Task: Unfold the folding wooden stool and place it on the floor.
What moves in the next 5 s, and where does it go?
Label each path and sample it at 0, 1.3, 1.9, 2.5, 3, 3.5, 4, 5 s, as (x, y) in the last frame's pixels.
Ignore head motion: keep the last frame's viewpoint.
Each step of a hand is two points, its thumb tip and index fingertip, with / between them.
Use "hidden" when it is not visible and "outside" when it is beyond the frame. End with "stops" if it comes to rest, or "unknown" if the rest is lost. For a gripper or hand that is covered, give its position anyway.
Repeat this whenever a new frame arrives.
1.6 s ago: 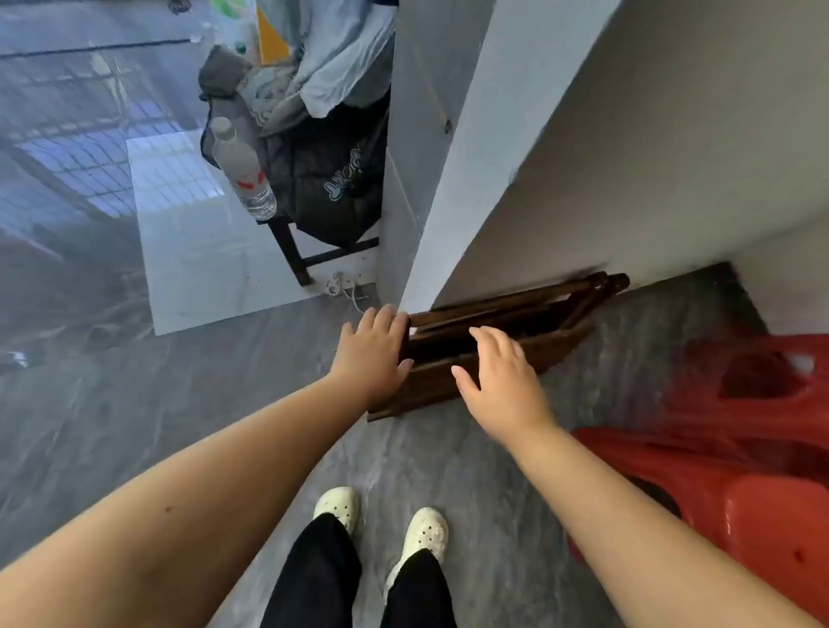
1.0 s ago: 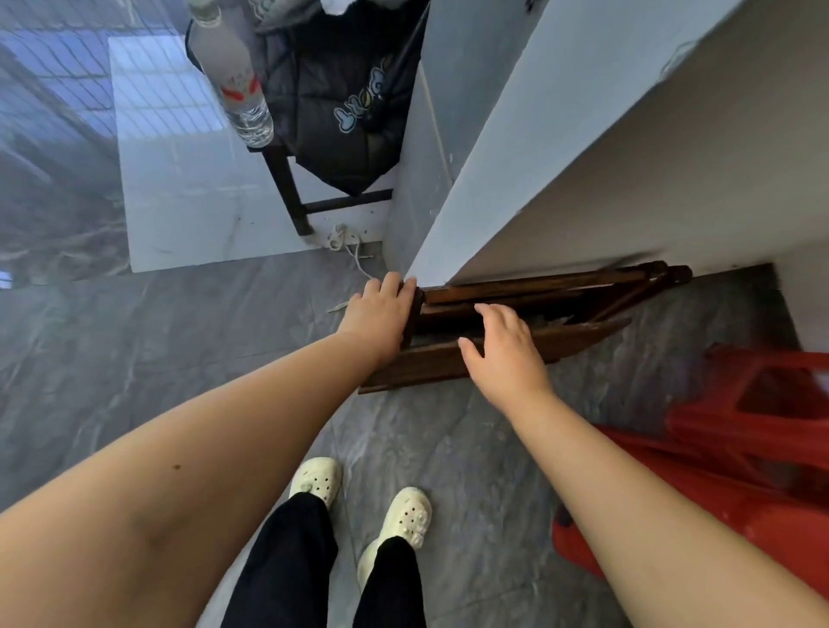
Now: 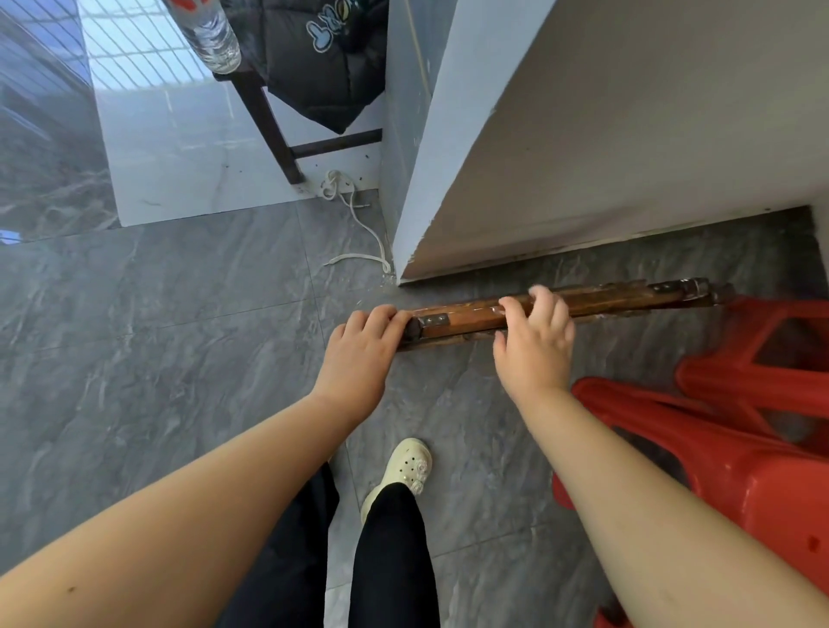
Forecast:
folding wooden stool: (551, 308) (365, 613) outside outside outside outside outside outside
left hand: (367, 363)/(400, 312) outside/(227, 581) outside outside outside outside outside outside
right hand: (505, 338)/(510, 305) (340, 597)/(341, 570) outside outside outside outside outside outside

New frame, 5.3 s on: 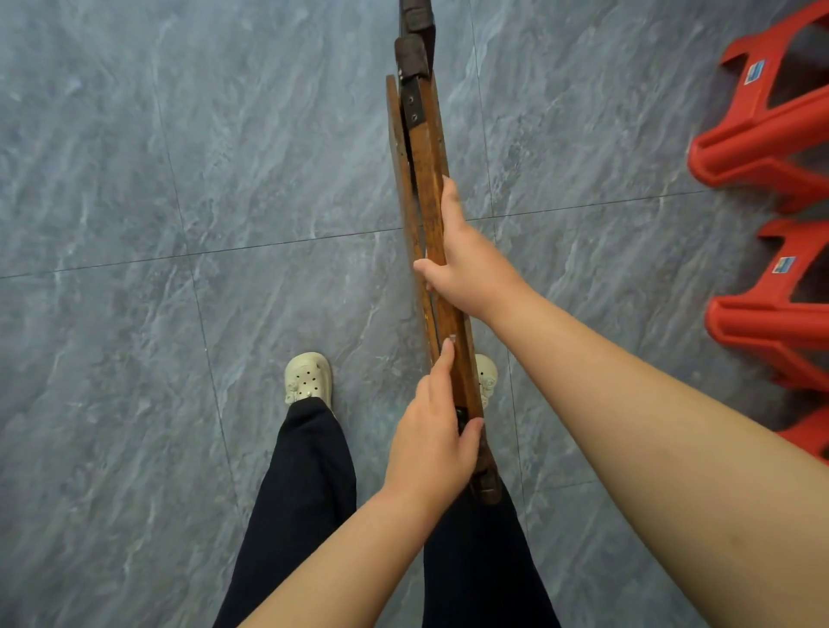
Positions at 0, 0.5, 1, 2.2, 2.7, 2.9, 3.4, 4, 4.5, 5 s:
folding wooden stool: (437, 253) (460, 250) (464, 263) (458, 259) (423, 267) (417, 271) (415, 273) (409, 261) (417, 265) (433, 258)
left hand: (483, 413)/(448, 333) (506, 411)/(478, 327) (470, 396)/(458, 317) (426, 297)/(439, 297) (391, 295)/(399, 303) (382, 298)/(392, 304) (374, 298)/(390, 304) (331, 331)/(329, 318) (302, 345)/(301, 311) (310, 310)/(257, 304)
right hand: (416, 258)/(445, 173) (454, 254)/(495, 173) (448, 253)/(492, 168) (452, 251)/(496, 172) (479, 293)/(461, 271) (471, 316)/(444, 291) (471, 299)/(455, 282) (526, 330)/(510, 307) (541, 358)/(528, 323) (548, 298)/(604, 302)

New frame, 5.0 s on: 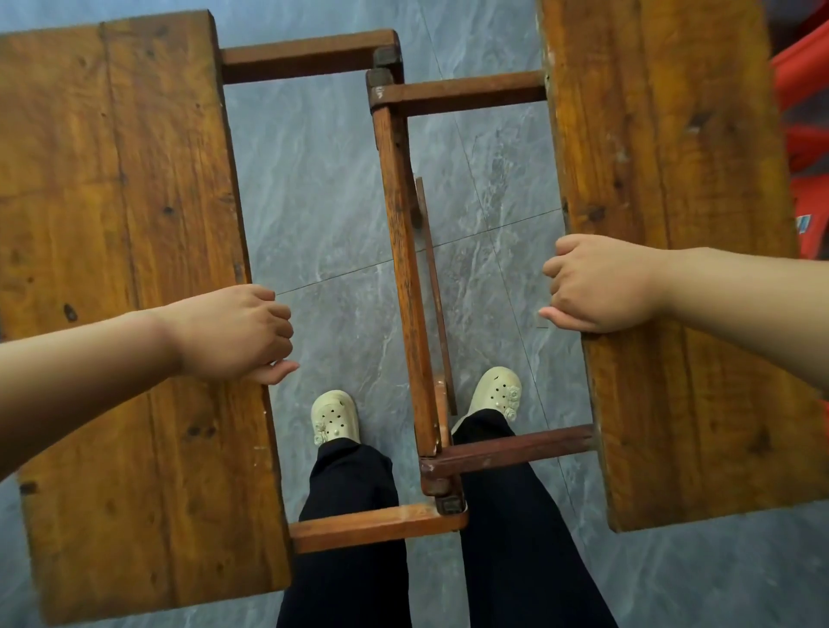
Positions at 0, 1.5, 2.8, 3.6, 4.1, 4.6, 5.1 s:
folding wooden stool: (414, 285) (408, 299) (430, 294) (480, 276) (540, 272) (574, 288) (571, 291)
left hand: (305, 353)/(258, 355) (377, 360)/(340, 368) (420, 352)/(379, 349) (468, 335)/(425, 334) (541, 335)/(496, 330) (572, 325)/(521, 329) (580, 332)/(528, 333)
right hand: (535, 303)/(593, 298) (465, 311)/(481, 312) (461, 332)/(485, 320) (504, 314)/(540, 309) (568, 310)/(598, 308) (598, 313)/(619, 305) (590, 318)/(613, 316)

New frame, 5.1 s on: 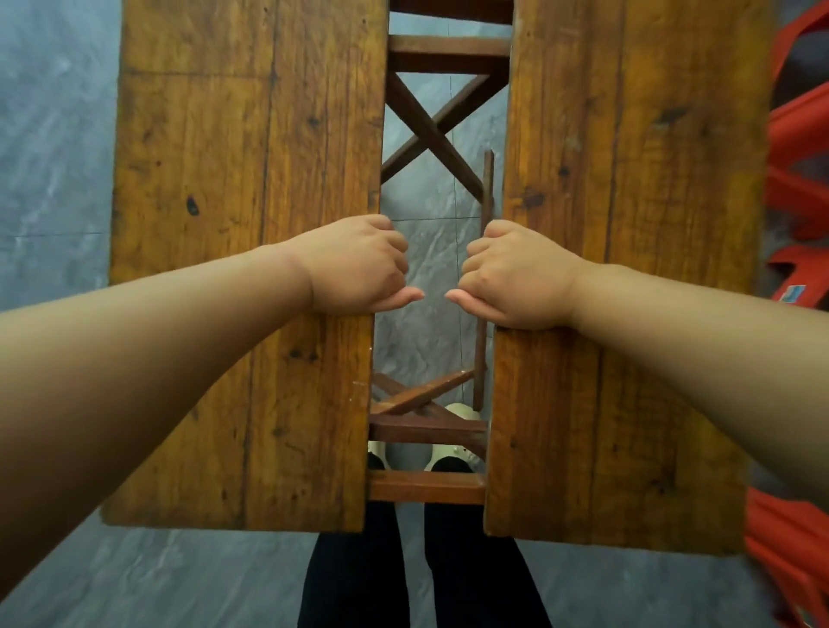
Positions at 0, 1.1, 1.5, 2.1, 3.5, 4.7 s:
folding wooden stool: (438, 253) (426, 252) (426, 256) (431, 251) (418, 258) (419, 264)
left hand: (423, 298)/(388, 296) (397, 314)/(386, 302) (400, 300)/(391, 290) (413, 298)/(399, 289) (401, 318)/(411, 301) (365, 358)/(387, 304)
right hand: (448, 288)/(488, 300) (450, 311)/(465, 296) (450, 285)/(472, 268) (444, 271)/(466, 266) (450, 296)/(431, 281) (469, 340)/(446, 301)

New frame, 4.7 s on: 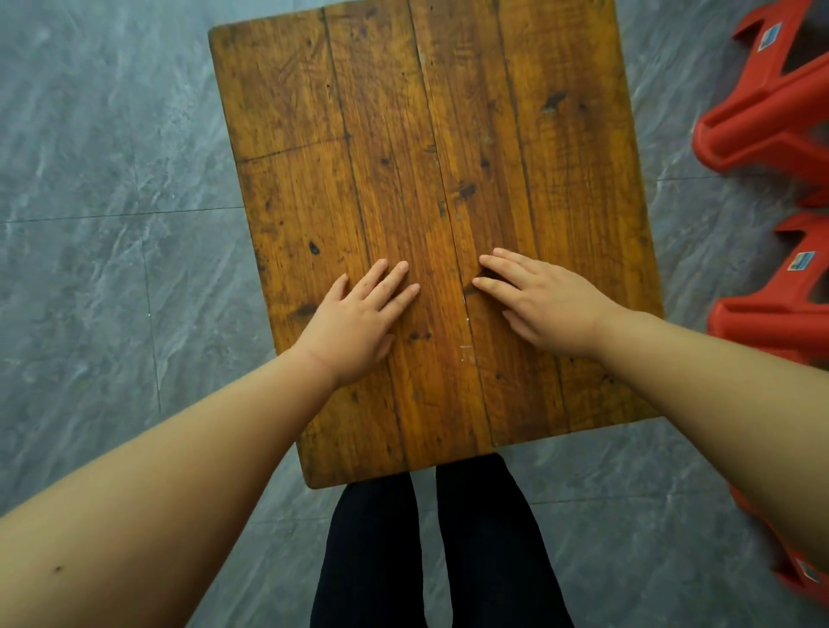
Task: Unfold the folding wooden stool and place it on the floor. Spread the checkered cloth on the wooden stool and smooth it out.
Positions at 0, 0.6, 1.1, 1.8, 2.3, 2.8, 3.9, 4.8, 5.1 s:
folding wooden stool: (451, 233) (445, 227) (427, 210) stops
left hand: (397, 331)/(418, 275) (377, 346)/(269, 292) (336, 311)/(236, 243) (327, 292)/(260, 221) unknown
right hand: (502, 310)/(477, 271) (577, 294)/(665, 244) (547, 286)/(633, 255) (476, 256)/(520, 194) unknown

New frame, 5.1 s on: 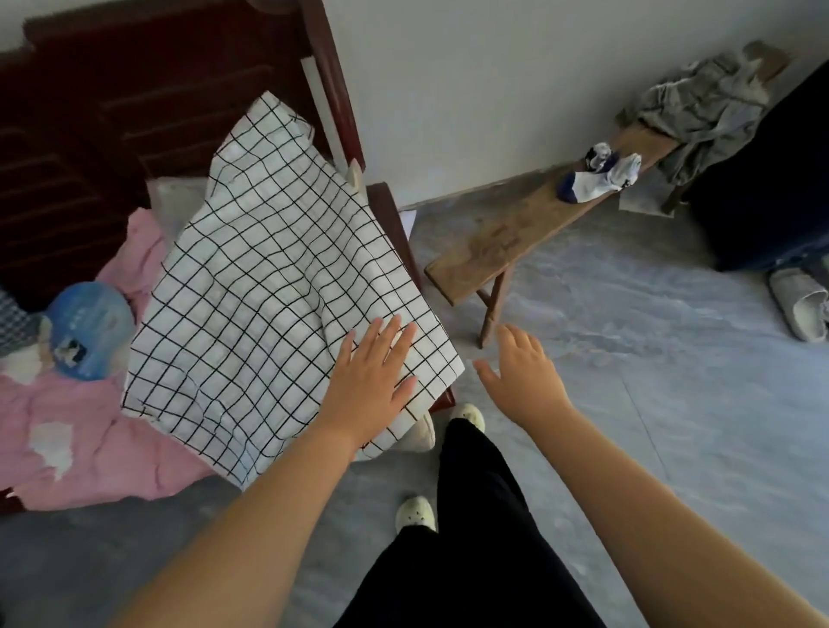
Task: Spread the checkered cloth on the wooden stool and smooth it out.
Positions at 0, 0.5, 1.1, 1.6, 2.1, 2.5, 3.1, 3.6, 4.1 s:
black-and-white checkered cloth: (278, 304) (278, 304) (278, 304) (290, 300) (297, 303) (315, 329) (482, 538) outside outside
left hand: (411, 376)/(404, 330) (422, 319)/(423, 285) (427, 303)/(438, 281) (422, 295)/(413, 288) (418, 281)/(404, 266) (423, 281)/(399, 263) outside unknown
right hand: (475, 356)/(498, 320) (448, 326)/(457, 313) (443, 340)/(449, 332) (447, 332)/(453, 331) (467, 313)/(472, 312) (522, 347)/(531, 344) outside unknown

